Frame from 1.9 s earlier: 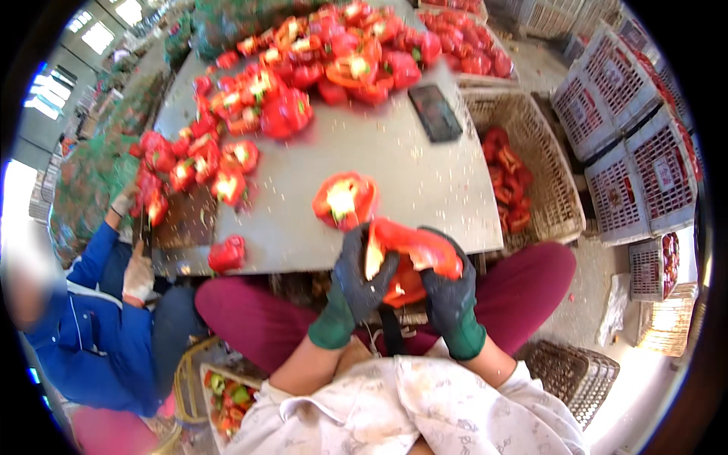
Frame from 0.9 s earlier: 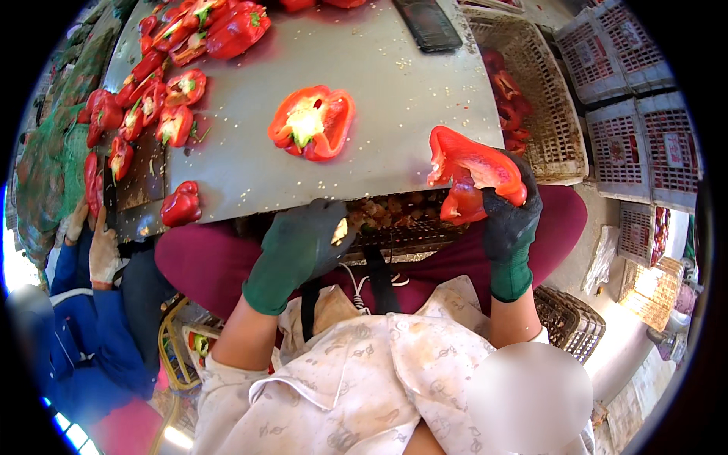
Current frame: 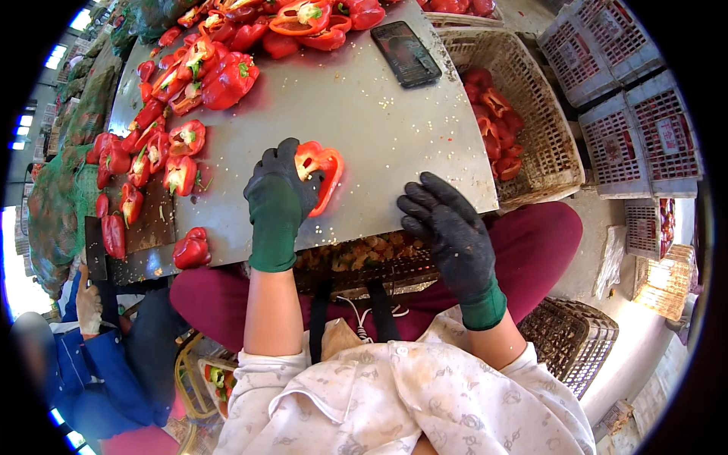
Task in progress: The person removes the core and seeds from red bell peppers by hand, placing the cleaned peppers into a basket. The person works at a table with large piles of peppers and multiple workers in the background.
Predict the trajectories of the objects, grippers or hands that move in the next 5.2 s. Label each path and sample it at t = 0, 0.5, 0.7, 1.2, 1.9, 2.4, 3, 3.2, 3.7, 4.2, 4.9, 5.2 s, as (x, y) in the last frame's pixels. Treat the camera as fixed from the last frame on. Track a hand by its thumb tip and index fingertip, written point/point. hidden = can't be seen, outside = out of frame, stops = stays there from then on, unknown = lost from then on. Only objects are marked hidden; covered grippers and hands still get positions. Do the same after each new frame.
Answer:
red bell pepper half: (318, 176) (382, 265) (377, 263) (368, 232) (380, 252) (398, 259) (538, 95) (496, 121) hidden hidden hidden hidden
small red bell pepper half: (191, 249) (191, 249) (191, 249) (191, 249) (191, 249) (191, 249) (191, 249) (191, 249) (212, 231) (326, 264) (353, 240) (356, 250)
left hand: (318, 170)/(295, 144) (373, 256)/(384, 222) (381, 254)/(385, 210) (364, 231)/(345, 197) (357, 253)/(354, 227) (334, 237)/(325, 223) (371, 269)/(343, 211) (339, 264)/(315, 233) (218, 235)/(196, 226) (331, 262)/(336, 241) (360, 245)/(347, 220) (367, 252)/(353, 229)
right hand: (442, 211)/(427, 178) (387, 266)/(355, 248) (373, 262)/(351, 231) (341, 276)/(375, 197) (365, 300)/(377, 215) (387, 296)/(399, 208) (530, 117)/(567, 93) (508, 141)/(525, 108) (350, 258)/(328, 254) (345, 254)/(331, 211) (365, 243)/(358, 236) (356, 254)/(352, 229)

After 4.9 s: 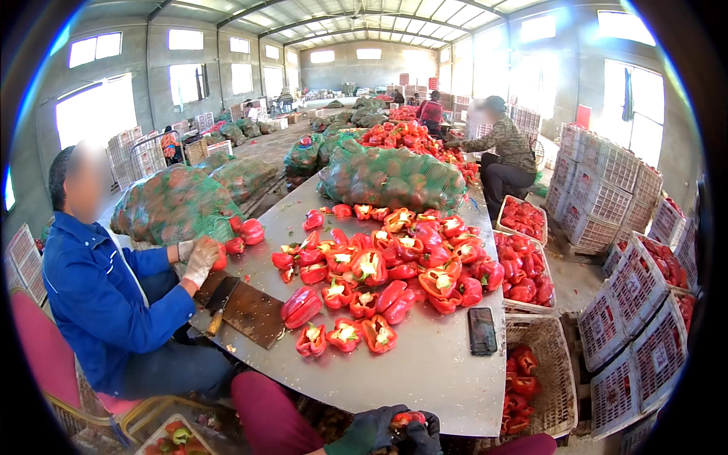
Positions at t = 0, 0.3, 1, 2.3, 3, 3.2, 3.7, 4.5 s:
small red bell pepper half: (407, 421) (407, 426) (419, 426) (414, 433) (393, 427) (414, 413) (494, 399) hidden
red bell pepper half: (379, 334) (379, 334) (379, 334) (379, 334) (379, 334) (379, 334) (379, 334) (433, 362)
left hand: (401, 430)/(403, 412) (405, 435)/(404, 418) (407, 429)/(413, 400) (402, 423)/(398, 407) (367, 419)/(368, 396) (343, 402)/(347, 385) (359, 401)/(363, 388) (413, 383)/(411, 369)
right hand: (416, 423)/(412, 420) (409, 426)/(411, 415) (410, 428)/(422, 406) (413, 440)/(415, 417) (385, 440)/(400, 408) (395, 424)/(414, 394) (512, 403)/(504, 388) (447, 399)/(438, 386)

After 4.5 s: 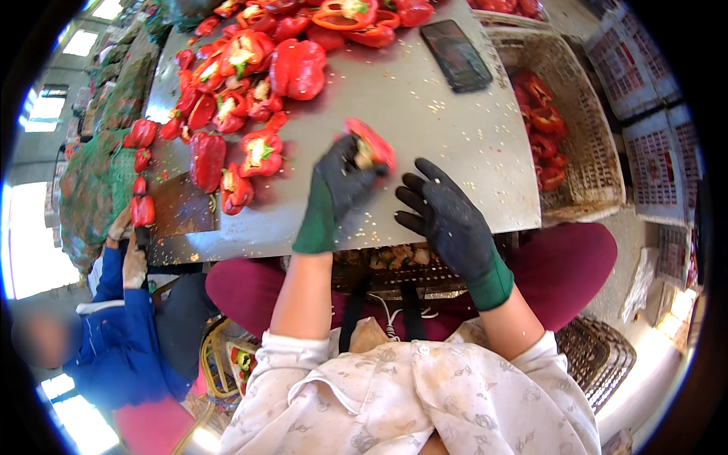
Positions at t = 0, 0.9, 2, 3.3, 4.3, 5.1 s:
red bell pepper half: (370, 148) (428, 214) (434, 209) (452, 251) hidden hidden
red bell pepper half with stem: (262, 152) (262, 152) (262, 152) (262, 152) (267, 140) (382, 178)
left hand: (382, 172)/(371, 150) (447, 264)/(439, 219) (435, 258)/(432, 226) (399, 289)/(399, 273) (281, 143)/(267, 136) (392, 206)/(373, 168)
right hand: (439, 191)/(420, 166) (447, 212)/(417, 190) (469, 196)/(431, 179) (505, 227)/(437, 180) (449, 207)/(428, 187) (439, 205)/(410, 179)

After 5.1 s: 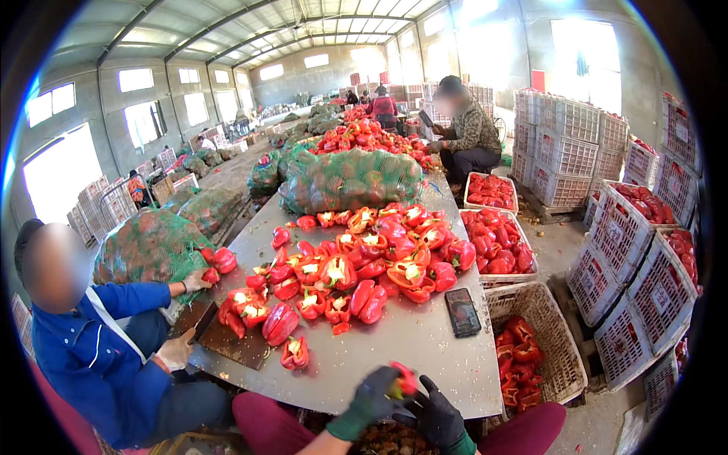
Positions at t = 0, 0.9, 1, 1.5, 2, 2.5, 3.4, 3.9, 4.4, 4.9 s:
red bell pepper half with stem: (402, 381) (421, 406) (426, 404) (428, 418) (401, 422) (523, 362) hidden hidden hidden hidden
red bell pepper half: (295, 353) (295, 353) (295, 353) (295, 353) (295, 353) (295, 353) (319, 359) (396, 412) (401, 426) (517, 355)
left hand: (404, 397)/(400, 372) (417, 435)/(411, 414) (416, 436)/(407, 412) (394, 438)/(400, 430) (369, 431)/(366, 400) (378, 396)/(373, 378) (313, 363)/(311, 347) (388, 408)/(389, 397) (386, 427)/(389, 408) (371, 394)/(368, 372)
right hand: (436, 394)/(421, 382) (411, 411)/(418, 393) (407, 410)/(426, 389) (424, 428)/(422, 395) (391, 433)/(398, 396) (536, 377)/(522, 366) (397, 432)/(390, 414) (389, 426)/(404, 393) (403, 432)/(404, 405) (515, 371)/(531, 340)

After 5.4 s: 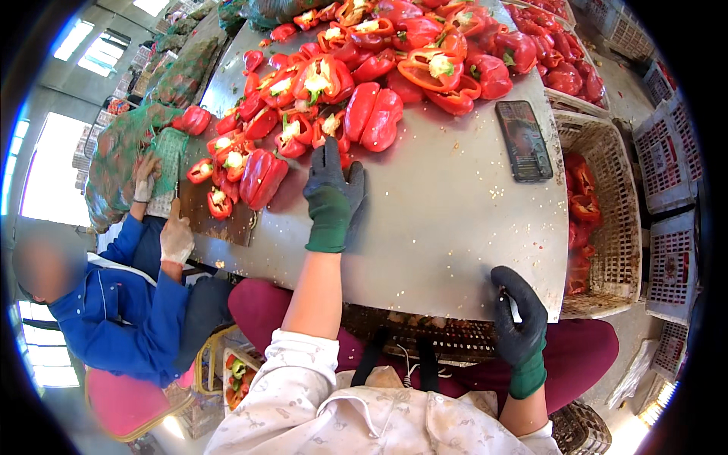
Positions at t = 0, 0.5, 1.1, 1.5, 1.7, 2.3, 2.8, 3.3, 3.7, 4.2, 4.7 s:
small red pepper scrap: (345, 160) (412, 219) hidden hidden hidden hidden hidden hidden hidden hidden hidden
red bell pepper half: (331, 129) (331, 129) (339, 143) (387, 224) (454, 276) (459, 316) (488, 316) (630, 222) hidden hidden hidden
long red bell pepper half: (263, 179) (263, 179) (263, 179) (263, 179) (263, 179) (263, 179) (263, 179) (268, 166) (322, 196) (387, 274) (371, 258)
long red bell pepper half: hidden hidden hidden hidden hidden hidden hidden hidden hidden (434, 266) (465, 277)
left hand: (356, 166)/(330, 139) (404, 229)/(405, 218) (337, 128)/(329, 120) (384, 213)/(380, 209) (443, 280)/(441, 256) (422, 299)/(425, 277) (400, 301)/(398, 281) (285, 164)/(259, 142) (324, 191)/(308, 163) (383, 268)/(380, 223) (350, 232)/(348, 212)
right hand: (500, 303)/(502, 276) (492, 302)/(489, 277) (494, 300)/(492, 276) (426, 327)/(455, 261) (437, 300)/(460, 256) (453, 325)/(454, 295) (467, 327)/(476, 297) (624, 277)/(619, 234) (441, 300)/(448, 256) (427, 292)/(450, 235) (488, 271)/(468, 248)

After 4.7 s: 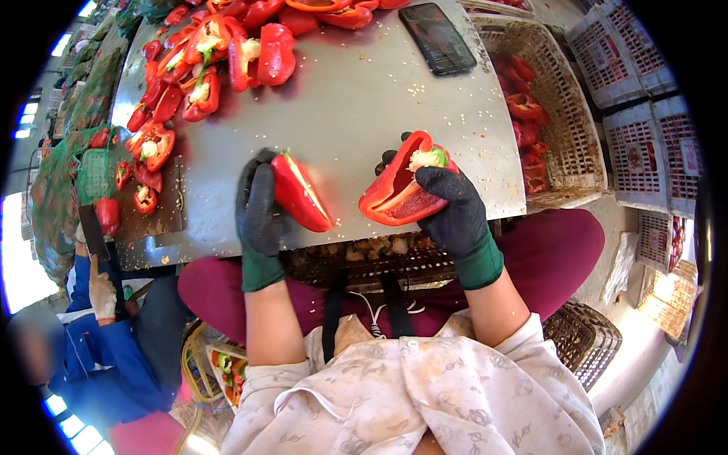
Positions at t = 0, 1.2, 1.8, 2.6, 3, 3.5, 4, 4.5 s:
long red bell pepper half: (299, 191) (265, 243) (265, 243) (339, 230) (352, 222) (422, 221) (429, 218) (413, 251)
long red bell pepper half: (407, 182) (404, 241) (555, 150) hidden hidden hidden hidden hidden
left hand: (271, 172)/(266, 154) (382, 224)/(382, 201) (333, 269)/(316, 234) (332, 205)/(315, 173) (350, 212)/(325, 167) (321, 252)/(320, 222) (351, 262)/(352, 243) (389, 223)/(401, 188)
right hand: (430, 167)/(403, 151) (394, 257)/(399, 189) (580, 189)/(551, 150) (341, 256)/(355, 187) (379, 239)/(368, 191) (456, 218)/(442, 176) (448, 216)/(449, 183) (419, 242)/(421, 211)

